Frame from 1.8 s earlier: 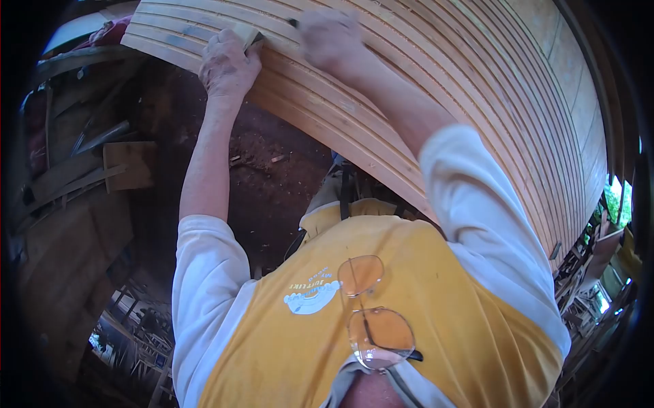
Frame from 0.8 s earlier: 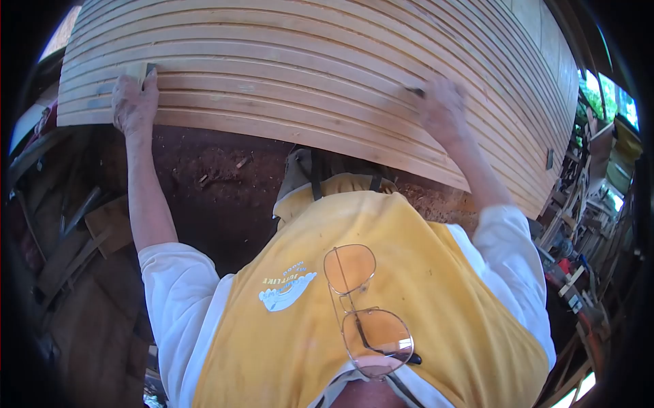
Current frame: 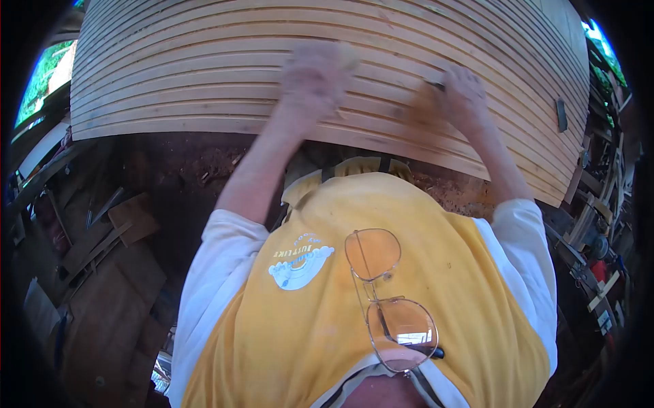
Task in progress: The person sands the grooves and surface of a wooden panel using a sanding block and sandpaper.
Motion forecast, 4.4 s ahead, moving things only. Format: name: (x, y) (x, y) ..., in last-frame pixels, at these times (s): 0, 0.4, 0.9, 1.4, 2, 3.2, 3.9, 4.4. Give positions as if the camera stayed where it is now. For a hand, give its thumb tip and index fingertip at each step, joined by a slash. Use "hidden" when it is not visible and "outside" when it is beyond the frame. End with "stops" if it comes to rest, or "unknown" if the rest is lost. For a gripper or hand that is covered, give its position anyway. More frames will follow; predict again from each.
wooden sanding block: (342, 61) (422, 81) (176, 65) (138, 99) stops
dark folded sandpaper: (437, 86) (476, 101) (273, 49) (173, 62) (147, 67) (134, 72) (178, 59) (205, 49)
left hand: (349, 74)/(332, 55) (415, 91)/(405, 69) (188, 65)/(166, 73) (146, 95)/(132, 109) stops
right hand: (436, 88)/(446, 81) (476, 106)/(485, 99) (292, 50)/(290, 45) (187, 61)/(190, 62) (157, 65)/(157, 64) (142, 74)/(139, 71) (194, 60)/(198, 60) (227, 51)/(228, 49)

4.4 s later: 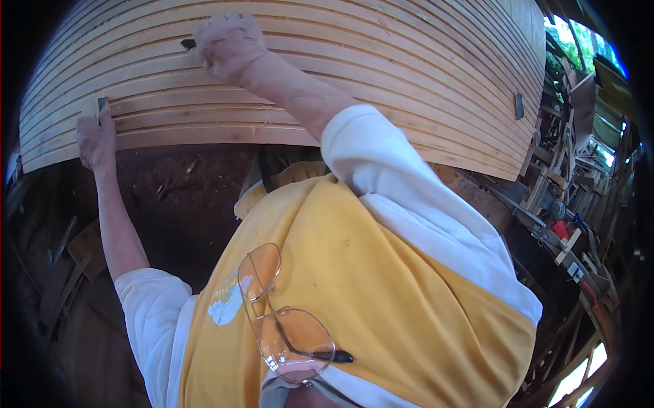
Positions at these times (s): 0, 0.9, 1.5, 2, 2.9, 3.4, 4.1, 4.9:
wooden sanding block: (95, 108) (161, 61) (165, 60) (157, 60) (163, 60) (168, 59) (167, 58) (153, 63)
dark folded sandpaper: (190, 44) (445, 98) (413, 82) (447, 101) (336, 60) (345, 60) (215, 46) (463, 108)
left hand: (106, 106)/(90, 124) (181, 60)/(147, 74) (182, 61)/(150, 76) (175, 61)/(142, 76) (179, 58)/(148, 77) (184, 58)/(151, 71) (182, 58)/(152, 70) (174, 60)/(140, 76)
right hand: (217, 46)/(219, 44) (442, 100)/(451, 97) (402, 84)/(414, 78) (445, 103)/(455, 98) (353, 66)/(351, 61) (353, 67)/(357, 60) (235, 50)/(231, 43) (460, 111)/(469, 108)

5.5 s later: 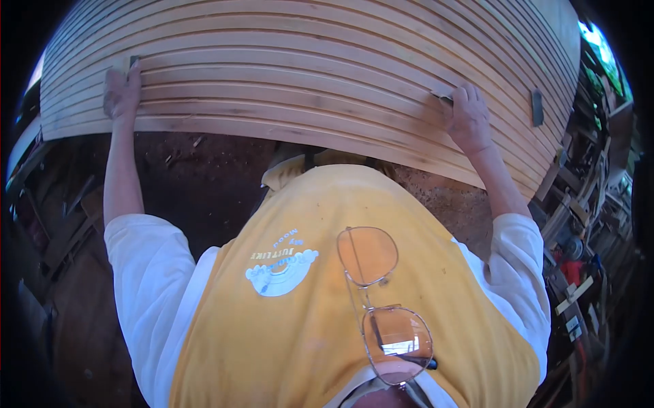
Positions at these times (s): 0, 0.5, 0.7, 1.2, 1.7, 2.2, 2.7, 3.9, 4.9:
wooden sanding block: (126, 66) (130, 63) (131, 62) (129, 63) (130, 63) (273, 40) (348, 59) (119, 85) (120, 83)
dark folded sandpaper: (445, 99) (276, 47) (215, 49) (214, 46) (270, 48) (425, 88) (484, 121) (197, 50) (243, 44)
left hand: (137, 64)/(117, 75) (140, 62)/(121, 73) (138, 61)/(120, 73) (138, 62)/(120, 73) (139, 60)/(123, 73) (293, 60)/(276, 43) (353, 72)/(346, 52) (126, 83)/(111, 97) (129, 82)/(114, 95)
right hand: (442, 100)/(453, 97) (288, 48)/(286, 41) (222, 50)/(226, 47) (223, 49)/(226, 47) (283, 53)/(283, 49) (427, 95)/(438, 86) (485, 126)/(494, 121) (212, 51)/(213, 46) (246, 47)/(249, 38)

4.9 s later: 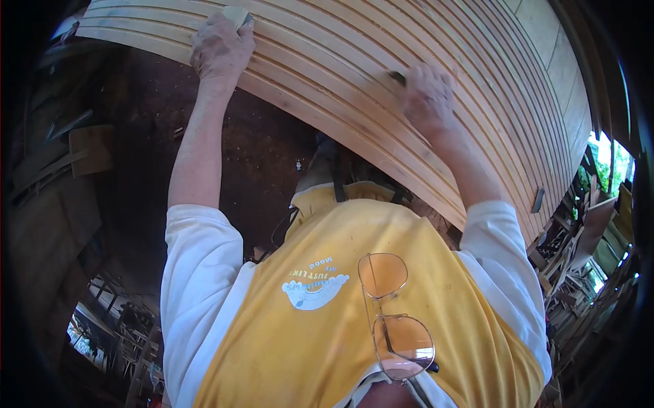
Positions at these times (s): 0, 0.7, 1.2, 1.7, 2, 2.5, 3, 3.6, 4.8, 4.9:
wooden sanding block: (237, 18) (237, 18) (239, 21) (235, 21) (237, 21) (236, 16) (233, 19) (491, 174) (443, 102) (443, 103)
dark folded sandpaper: (399, 78) outside (292, 11) (444, 121) (337, 34) (336, 26) (399, 76) (500, 195) (481, 158) (497, 187)
left hand: (250, 24)/(219, 26) (249, 25)/(221, 25) (250, 25)/(221, 26) (249, 25)/(221, 29) (251, 26)/(221, 29) (254, 24)/(223, 28) (254, 25)/(221, 26) (487, 181)/(495, 170) (445, 114)/(437, 93) (446, 114)/(437, 95)
right hand: (400, 82)/(408, 77) (273, 2)/(275, 4) (305, 18)/(305, 17) (439, 122)/(453, 120) (354, 49)/(353, 40) (356, 42)/(353, 38) (415, 98)/(415, 90) (499, 194)/(508, 195) (482, 167)/(485, 163) (495, 189)/(502, 187)

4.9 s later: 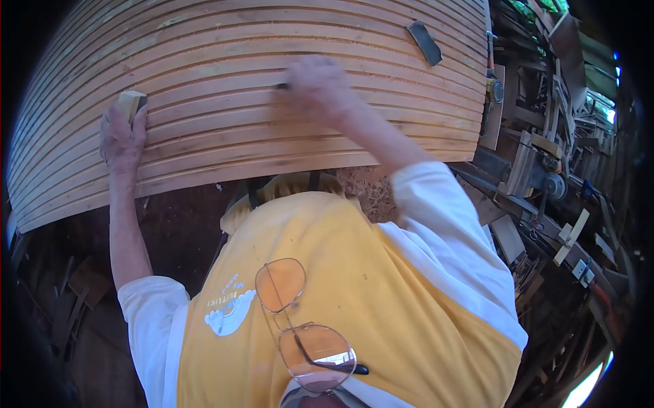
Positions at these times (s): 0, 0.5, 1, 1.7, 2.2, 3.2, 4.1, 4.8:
wooden sanding block: (132, 105) (131, 104) (163, 87) (156, 90) (152, 91) (150, 92) (168, 80) (163, 80)
dark folded sandpaper: (284, 87) (208, 94) (352, 86) (402, 94) (378, 90) (409, 99) (220, 123) (257, 123)
left hand: (143, 107)/(123, 108) (140, 106)/(118, 107) (182, 87)/(152, 91) (175, 89)/(146, 98) (169, 89)/(142, 99) (168, 90)/(137, 101) (182, 82)/(153, 92) (175, 84)/(151, 87)
right hand: (283, 92)/(294, 79) (225, 91)/(226, 84) (356, 94)/(369, 82) (409, 98)/(416, 93) (396, 97)/(402, 91) (421, 103)/(425, 97) (233, 130)/(230, 109) (419, 46)/(427, 35)

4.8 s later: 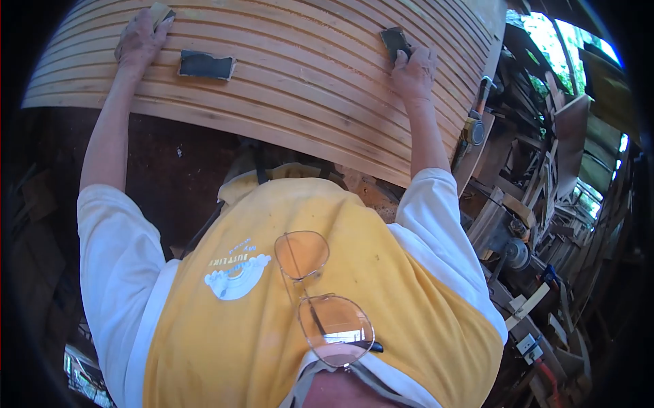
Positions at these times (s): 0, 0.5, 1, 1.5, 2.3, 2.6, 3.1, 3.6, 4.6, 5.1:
wooden sanding block: (160, 14) (172, 22) (185, 31) (203, 43) (137, 44) (135, 39) (132, 39) (129, 40) outside outside
dark folded sandpaper: (396, 44) (345, 91) (336, 94) (351, 83) (237, 43) (296, 58) (303, 62) (342, 77) (405, 115) (414, 123)
left hand: (167, 21)/(149, 17) (168, 21)/(154, 11) (169, 21)/(148, 13) (209, 53)/(193, 37) (148, 52)/(127, 46) (143, 41)/(120, 47) (143, 41)/(121, 46) (142, 42)/(120, 43) outside outside
right hand: (398, 54)/(410, 46) (353, 105)/(356, 94) (339, 95)/(345, 89) (355, 88)/(362, 80) (248, 47)/(253, 39) (308, 64)/(311, 59) (316, 68)/(319, 64) (349, 84)/(355, 79) (411, 120)/(416, 117) (420, 128)/(427, 122)

